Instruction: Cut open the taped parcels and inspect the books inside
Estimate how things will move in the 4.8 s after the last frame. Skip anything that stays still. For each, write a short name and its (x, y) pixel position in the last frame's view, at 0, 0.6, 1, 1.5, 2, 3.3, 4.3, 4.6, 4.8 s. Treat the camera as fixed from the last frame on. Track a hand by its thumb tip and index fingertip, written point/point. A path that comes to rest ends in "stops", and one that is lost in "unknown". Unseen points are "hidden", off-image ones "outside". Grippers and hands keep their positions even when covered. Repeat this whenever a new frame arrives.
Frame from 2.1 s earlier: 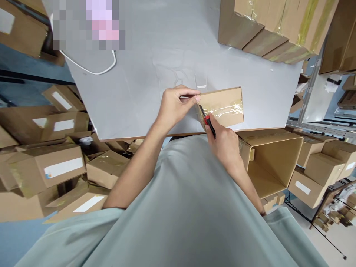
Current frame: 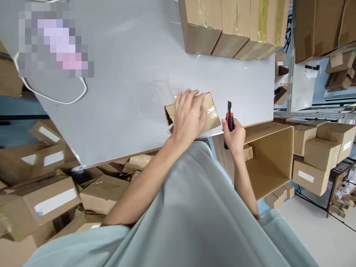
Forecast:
small taped cardboard box: (194, 116) (187, 116) (187, 117) (189, 120) (192, 122) (179, 124) (181, 113) (177, 116) (176, 118)
red and black utility knife: (229, 121) (216, 122) (214, 124) (215, 122) (228, 144) (227, 114) (227, 121) stops
left hand: (204, 109)/(206, 98) (206, 110)/(205, 98) (208, 110)/(206, 97) (211, 113)/(209, 101) (212, 114)/(211, 102) (163, 131)/(154, 125) (164, 114)/(160, 116) (138, 120)/(143, 121) (148, 127)/(151, 129)
right hand: (224, 120)/(223, 126) (215, 125)/(216, 117) (214, 128)/(218, 119) (216, 129)/(220, 121) (228, 147)/(230, 141) (224, 118)/(225, 112) (211, 110)/(207, 107) (205, 116)/(205, 115) (210, 123)/(209, 123)

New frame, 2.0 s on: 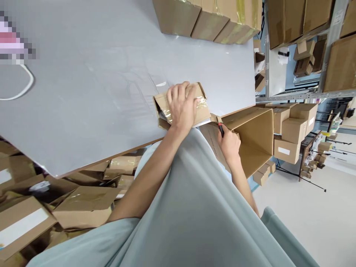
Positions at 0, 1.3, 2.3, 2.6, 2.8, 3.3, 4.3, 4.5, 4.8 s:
small taped cardboard box: (182, 108) (168, 112) (168, 100) (165, 103) (164, 105) (167, 107) (164, 99) (162, 100) (158, 98)
red and black utility knife: (220, 128) (214, 101) (215, 108) stops
left hand: (202, 98)/(199, 85) (153, 118)/(140, 114) (148, 104)/(143, 107) (120, 110)/(124, 112) (134, 117)/(137, 120) (153, 125)/(128, 114) (156, 116)/(128, 99) (156, 114)/(149, 98) (146, 115)/(137, 96)
right hand: (220, 130)/(221, 124) (212, 105)/(212, 99) (199, 94)/(195, 93) (196, 101)/(194, 101) (201, 107)/(199, 108) (196, 106)/(192, 92) (179, 80)/(168, 70) (177, 101)/(170, 95) (176, 104)/(166, 90)

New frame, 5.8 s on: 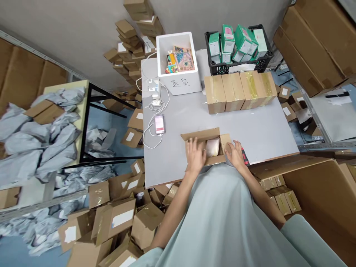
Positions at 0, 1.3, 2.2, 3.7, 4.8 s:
small pink and yellow book: (212, 148) (210, 147) (197, 157) (197, 162) (207, 168)
translucent white wrapping sleeve: (212, 147) (211, 146) (197, 150) (199, 160) (208, 165)
left hand: (204, 151)/(203, 143) (211, 148)/(207, 145) (189, 153)/(195, 150) (205, 169)/(201, 162) (199, 157)/(199, 156)
right hand: (226, 150)/(227, 143) (226, 152)/(226, 145) (212, 150)/(210, 146) (205, 165)/(204, 154) (218, 162)/(214, 161)

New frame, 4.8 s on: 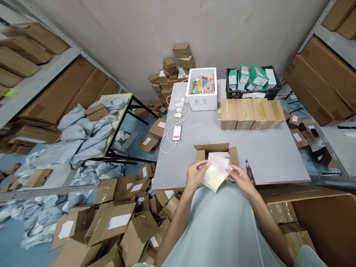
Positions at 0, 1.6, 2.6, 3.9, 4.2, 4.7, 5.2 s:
small pink and yellow book: (216, 173) (223, 161) (227, 162) (225, 168) (226, 169) (227, 168) (231, 169)
translucent white wrapping sleeve: (217, 170) hidden (216, 157) stops
left hand: (210, 163)/(209, 163) (216, 159)/(217, 163) (222, 168)/(223, 162) (224, 173)/(224, 173) (224, 172)/(223, 173) (224, 169)/(224, 169) (229, 170)/(229, 172)
right hand: (226, 169)/(222, 169) (230, 174)/(225, 167) (220, 176)/(226, 169) (218, 175)/(224, 160) (222, 175)/(228, 159) (229, 168)/(235, 158) (233, 167)/(237, 159)

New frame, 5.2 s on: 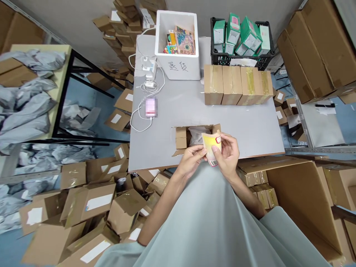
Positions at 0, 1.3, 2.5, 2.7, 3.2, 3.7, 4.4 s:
small pink and yellow book: (212, 148) (201, 151) (194, 148) (196, 147) (196, 142) (194, 144) (192, 145)
left hand: (209, 150)/(210, 151) (200, 153)/(198, 152) (183, 147)/(185, 150) (185, 146)/(187, 149) (177, 141)/(180, 142) (175, 143)/(177, 145) (172, 146)/(175, 147)
right hand: (213, 146)/(219, 137) (204, 149)/(209, 139) (207, 149)/(199, 142) (205, 150)/(198, 144) (212, 142)/(214, 147) (210, 143)/(213, 146) (208, 143)/(212, 148)

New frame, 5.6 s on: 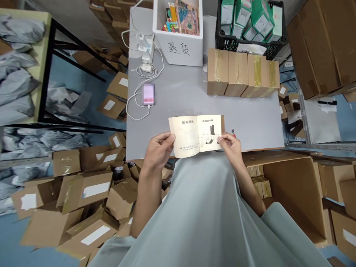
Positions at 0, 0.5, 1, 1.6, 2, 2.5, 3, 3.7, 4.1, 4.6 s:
small pink and yellow book: (197, 135) (195, 135) (193, 136) (196, 135) (195, 136) (196, 137) (198, 136) (189, 142) (188, 141) (192, 139)
left hand: (176, 135)/(176, 136) (173, 137)/(174, 138) (170, 137)/(172, 139) (176, 136)/(178, 137) (178, 137)/(179, 138) (182, 137)/(183, 138) (189, 140)/(188, 136) (176, 146)/(179, 143) (173, 145)/(177, 142) (178, 140)/(183, 138)
right hand: (218, 137)/(219, 142) (217, 138)/(219, 142) (215, 138)/(216, 142) (214, 137)/(215, 141) (213, 138)/(215, 141) (213, 138)/(214, 141) (202, 148)/(208, 140) (206, 143)/(203, 142) (204, 142)/(202, 145) (210, 139)/(210, 149)

